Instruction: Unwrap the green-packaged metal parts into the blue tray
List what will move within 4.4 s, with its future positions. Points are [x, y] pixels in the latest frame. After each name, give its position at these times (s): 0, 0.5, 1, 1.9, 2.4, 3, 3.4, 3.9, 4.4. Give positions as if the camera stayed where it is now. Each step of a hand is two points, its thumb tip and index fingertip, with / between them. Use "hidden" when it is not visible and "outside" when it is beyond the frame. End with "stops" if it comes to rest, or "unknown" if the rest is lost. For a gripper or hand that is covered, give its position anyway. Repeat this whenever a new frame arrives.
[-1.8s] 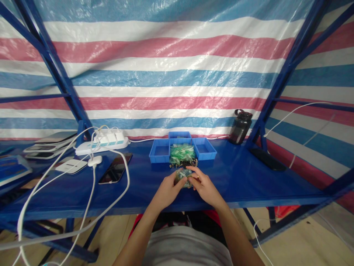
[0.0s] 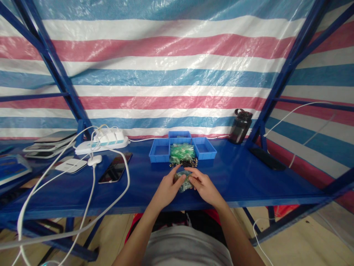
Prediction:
small green plastic parts bag: [185, 181] [186, 174] stops
left hand: [184, 176]/[182, 165] [184, 176]/[184, 170] [185, 179]/[184, 170] [181, 176]/[182, 176] [184, 179]/[183, 175] [186, 181]/[186, 174] [183, 177]/[184, 175] [180, 175]/[182, 174] [179, 174]/[180, 172]
right hand: [188, 177]/[184, 171] [191, 174]/[188, 166] [193, 172]/[194, 168] [186, 184]/[186, 175] [186, 184]/[186, 176] [188, 180]/[187, 177] [189, 178]/[187, 177] [192, 175]/[189, 174] [194, 180]/[190, 173]

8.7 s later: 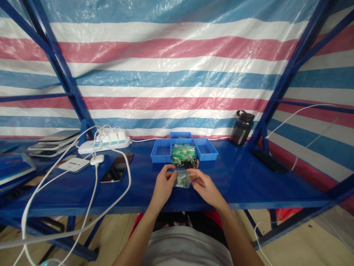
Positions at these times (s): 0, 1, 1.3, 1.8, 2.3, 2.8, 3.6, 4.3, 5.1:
small green plastic parts bag: [183, 178] [185, 175] [185, 176] [186, 178] [186, 178] [186, 177] [186, 179] [186, 172] [185, 148]
left hand: [178, 172]/[176, 169] [181, 174]/[181, 178] [180, 174]/[180, 180] [181, 175]/[182, 181] [181, 176]/[182, 174] [182, 177]/[179, 171] [183, 178]/[180, 169] [182, 173]/[184, 174] [181, 163]/[178, 163]
right hand: [192, 183]/[186, 172] [191, 175]/[190, 181] [192, 175]/[191, 179] [191, 177]/[191, 179] [191, 179]/[190, 175] [191, 179]/[190, 173] [191, 176]/[189, 170] [192, 174]/[191, 178] [188, 144]/[185, 143]

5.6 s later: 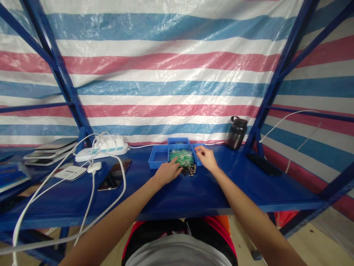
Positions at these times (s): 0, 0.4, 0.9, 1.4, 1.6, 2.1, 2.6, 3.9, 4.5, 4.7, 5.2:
small green plastic parts bag: hidden [181, 160] [181, 164] [183, 180] [183, 179] stops
left hand: [181, 169]/[179, 167] [179, 167]/[179, 162] [180, 165]/[179, 155] [182, 182]/[178, 181] [182, 178]/[178, 181] [181, 174]/[174, 180] [180, 174]/[179, 180] [181, 181]/[180, 180] stops
right hand: [196, 151]/[194, 151] [194, 154]/[191, 154] [183, 168]/[185, 169] [185, 179]/[190, 180] [186, 178]/[192, 180] [186, 177]/[193, 180] [187, 179]/[187, 178] [187, 180]/[187, 179] [186, 177]/[189, 179] [187, 173]/[188, 175] [185, 181]/[186, 174]

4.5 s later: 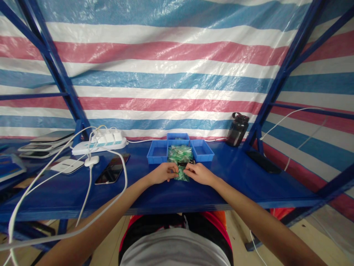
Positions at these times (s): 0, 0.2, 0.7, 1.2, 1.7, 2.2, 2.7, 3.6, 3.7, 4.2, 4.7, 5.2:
left hand: [180, 177]/[178, 174] [180, 176]/[177, 174] [180, 176]/[177, 175] [180, 175]/[177, 175] [179, 176]/[179, 162] [180, 179]/[174, 176] [180, 179]/[173, 179] [179, 171]/[177, 175] [179, 171]/[177, 175] [179, 170]/[176, 175] [179, 171]/[176, 174] [179, 171]/[176, 172]
right hand: [185, 172]/[188, 175] [186, 169]/[187, 170] [184, 176]/[185, 170] [184, 177]/[185, 171] [184, 176]/[185, 170] [184, 178]/[185, 170] [184, 176]/[185, 170] [184, 175]/[183, 169] [184, 175]/[183, 169] [184, 175]/[184, 169] [183, 177]/[187, 175] [184, 173]/[185, 170]

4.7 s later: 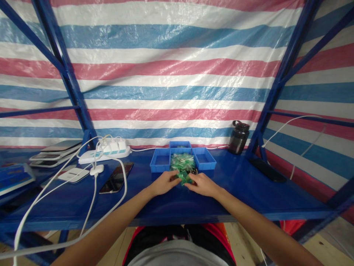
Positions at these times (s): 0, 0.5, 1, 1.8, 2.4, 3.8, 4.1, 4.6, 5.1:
small green plastic parts bag: [184, 178] [183, 178] [183, 182] [183, 183] [183, 184] [185, 185] stops
left hand: [182, 179]/[179, 183] [182, 179]/[179, 181] [183, 182]/[182, 179] [183, 183]/[183, 176] [183, 184]/[182, 177] [184, 189]/[182, 179] [184, 190]/[182, 180] [184, 190]/[183, 179] [184, 190]/[182, 181]
right hand: [186, 185]/[190, 184] [187, 182]/[188, 179] [188, 182]/[183, 176] [189, 181]/[188, 178] stops

